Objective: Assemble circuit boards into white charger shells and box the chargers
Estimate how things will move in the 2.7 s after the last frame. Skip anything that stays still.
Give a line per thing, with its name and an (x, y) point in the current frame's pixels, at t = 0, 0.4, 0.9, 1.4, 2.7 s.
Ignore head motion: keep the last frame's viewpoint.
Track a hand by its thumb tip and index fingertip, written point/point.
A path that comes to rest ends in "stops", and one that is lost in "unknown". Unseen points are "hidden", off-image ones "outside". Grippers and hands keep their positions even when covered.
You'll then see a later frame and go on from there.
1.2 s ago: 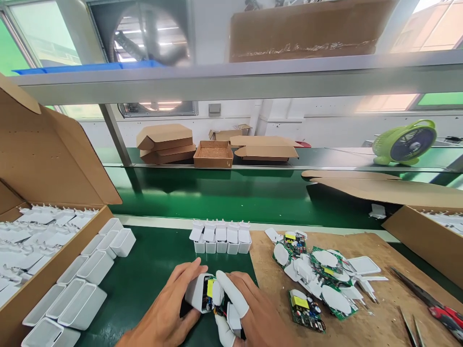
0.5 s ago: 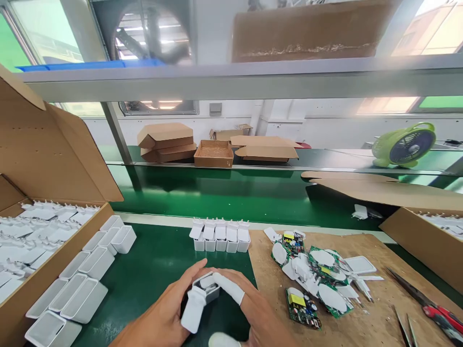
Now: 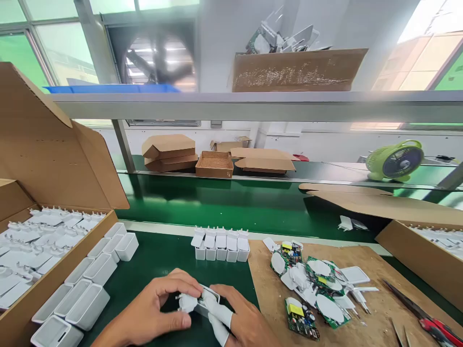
white charger shell: (206, 302) (205, 303) (207, 292) (211, 283) (210, 287)
circuit board with white plug cap: (191, 301) (205, 291) (213, 281) (220, 272) (213, 274)
left hand: (190, 326)/(201, 294) (208, 279)/(205, 292) (189, 261)/(196, 259) (182, 265)/(192, 260) (204, 308)/(207, 266)
right hand: (226, 322)/(202, 301) (237, 336)/(207, 299) (231, 311)/(208, 287) (228, 302)/(207, 282) (225, 300)/(211, 282)

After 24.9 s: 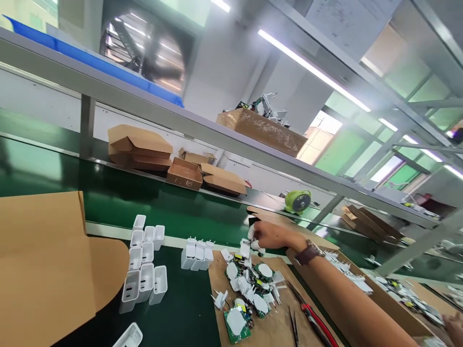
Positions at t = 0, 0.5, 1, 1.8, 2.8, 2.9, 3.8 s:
right hand: (249, 246)/(254, 243) (228, 262)/(215, 260) outside unknown

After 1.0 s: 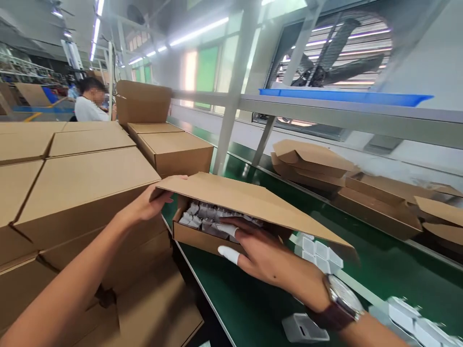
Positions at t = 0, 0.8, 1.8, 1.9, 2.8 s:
lidded cardboard box of white chargers: (231, 217) (220, 210) (221, 228) (221, 228) (229, 237)
left hand: (180, 188)/(187, 177) (174, 187)/(187, 175) (146, 213)/(163, 202) (144, 194)/(159, 182) (204, 278)/(217, 229)

